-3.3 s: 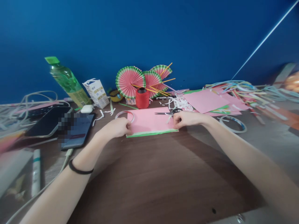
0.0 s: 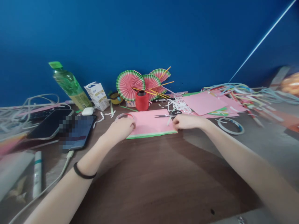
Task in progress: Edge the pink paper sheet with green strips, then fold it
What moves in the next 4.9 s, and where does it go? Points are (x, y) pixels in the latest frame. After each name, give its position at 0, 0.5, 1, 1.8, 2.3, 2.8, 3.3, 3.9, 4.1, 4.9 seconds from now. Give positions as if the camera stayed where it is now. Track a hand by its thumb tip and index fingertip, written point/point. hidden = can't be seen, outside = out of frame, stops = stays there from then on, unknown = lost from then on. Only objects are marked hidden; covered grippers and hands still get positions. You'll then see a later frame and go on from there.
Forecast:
pink paper sheet with green edge: (151, 124) (152, 123) (152, 123) (150, 122) (148, 121) (148, 119) (150, 127) (150, 134) (149, 137) (147, 137)
black-handled scissors: (170, 116) (168, 115) (171, 108) stops
left hand: (131, 126)/(134, 130) (147, 132)/(149, 122) (148, 131)/(149, 121) (151, 135)/(154, 126) (151, 137)/(154, 127) (149, 131)/(152, 128) (148, 140)/(151, 144) (150, 152)/(149, 152) (131, 128)/(135, 127) (136, 151)/(134, 149)
right hand: (177, 128)/(177, 131) (168, 119)/(165, 117) (165, 119)/(160, 112) (171, 133)/(162, 129) (168, 123)/(163, 126) (170, 121)/(164, 123) (173, 134)/(169, 136) (162, 123)/(159, 116) (162, 124)/(160, 117) (173, 148)/(175, 145)

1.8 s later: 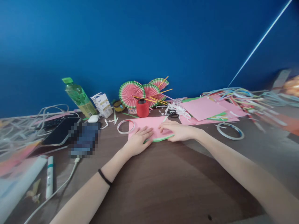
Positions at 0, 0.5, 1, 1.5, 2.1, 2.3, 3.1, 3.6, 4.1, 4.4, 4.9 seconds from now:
pink paper sheet with green edge: (150, 128) (149, 127) (149, 126) (150, 134) (150, 140) (149, 143) (148, 143) (145, 143) stops
left hand: (151, 141)/(155, 132) (152, 143)/(155, 133) (149, 137)/(153, 134) (149, 146)/(152, 149) (150, 157)/(149, 157) (133, 135)/(136, 133) (137, 156)/(135, 154) (131, 155)/(129, 154) (130, 155)/(129, 154) (143, 153)/(142, 156) (144, 159)/(140, 157)
right hand: (170, 139)/(162, 135) (167, 129)/(162, 132) (168, 127)/(163, 129) (171, 140)/(168, 142) (162, 129)/(159, 122) (162, 130)/(160, 124) (171, 153)/(174, 150) (163, 155)/(170, 149) (168, 156)/(171, 149) (166, 156)/(168, 154) (160, 158)/(168, 154)

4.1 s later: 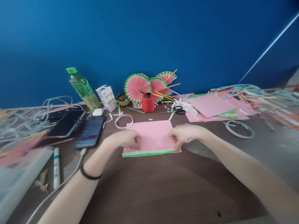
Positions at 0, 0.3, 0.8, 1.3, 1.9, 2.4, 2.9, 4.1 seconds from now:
short green paper strip: (136, 110) (136, 110) (136, 110) (136, 110) (136, 110) (136, 110) (135, 110) (130, 112)
thin white tape roll: (124, 121) (124, 121) (124, 121) (124, 121) (119, 119) stops
left hand: (137, 149)/(135, 148) (150, 147)/(149, 151) (150, 153)/(146, 152) (133, 130)/(131, 132) (122, 124)/(125, 121) (144, 130)/(147, 124) (146, 130)/(146, 121) (143, 130)/(145, 120)
right hand: (176, 151)/(179, 144) (174, 151)/(176, 149) (168, 153)/(176, 149) (175, 152)/(183, 147) (166, 131)/(165, 130) (161, 128)/(160, 128) (142, 110)/(141, 110) (136, 112)/(138, 109)

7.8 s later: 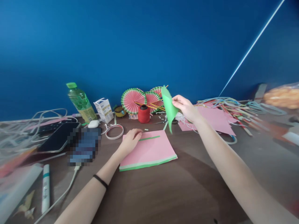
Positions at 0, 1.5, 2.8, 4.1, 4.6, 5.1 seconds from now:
black-handled scissors: (172, 121) (176, 113) (168, 117) (155, 123) stops
green paper sheet: (169, 108) (131, 116) (120, 114) (123, 113) stops
left hand: (140, 133)/(142, 133) (118, 116)/(114, 107) (114, 115)/(109, 110) (115, 118)/(109, 110) stops
right hand: (172, 102)/(172, 103) (182, 115)/(175, 109) (169, 123)/(166, 120) (152, 125)/(151, 125) (150, 127)/(151, 127) (151, 127)/(151, 126)

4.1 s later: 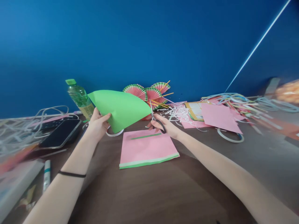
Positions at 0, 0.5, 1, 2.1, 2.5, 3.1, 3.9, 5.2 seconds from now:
black-handled scissors: (155, 119) (154, 119) (154, 119) (154, 119) (153, 118) (153, 119) (154, 126) (156, 124)
green paper sheet: (121, 109) (120, 109) (119, 108) (119, 108) (119, 107) (119, 106) (116, 105) (122, 107)
left hand: (112, 115)/(106, 106) (112, 115)/(105, 106) (112, 115)/(105, 106) (112, 115)/(105, 107) (113, 116)/(105, 108) (111, 116)/(104, 108) (109, 117)/(104, 110) (115, 118)/(110, 111)
right hand: (151, 122)/(150, 121) (149, 124)/(150, 123) (149, 124)/(150, 122) (149, 123)/(151, 124) (150, 124)/(152, 124) (150, 126)/(151, 125) (154, 132)/(154, 132) (157, 128)/(156, 133)

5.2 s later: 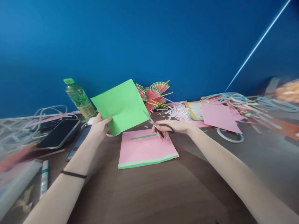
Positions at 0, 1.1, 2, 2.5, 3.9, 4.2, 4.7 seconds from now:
black-handled scissors: (156, 124) (155, 123) (156, 123) (155, 124) (163, 128) (162, 129) (161, 130)
green paper sheet: (121, 107) (125, 109) (125, 110) (125, 109) (127, 115) (130, 117) (131, 118)
left hand: (113, 118)/(109, 111) (116, 119)/(113, 110) (117, 119)/(114, 110) (116, 119)/(113, 111) (116, 121)/(115, 113) (119, 122)/(117, 113) (120, 122)/(118, 113)
right hand: (156, 128)/(155, 134) (152, 123)/(154, 128) (150, 126)/(155, 126) (151, 127)/(153, 129) (165, 134)/(161, 135) (165, 137)/(159, 137) (164, 138)/(160, 138)

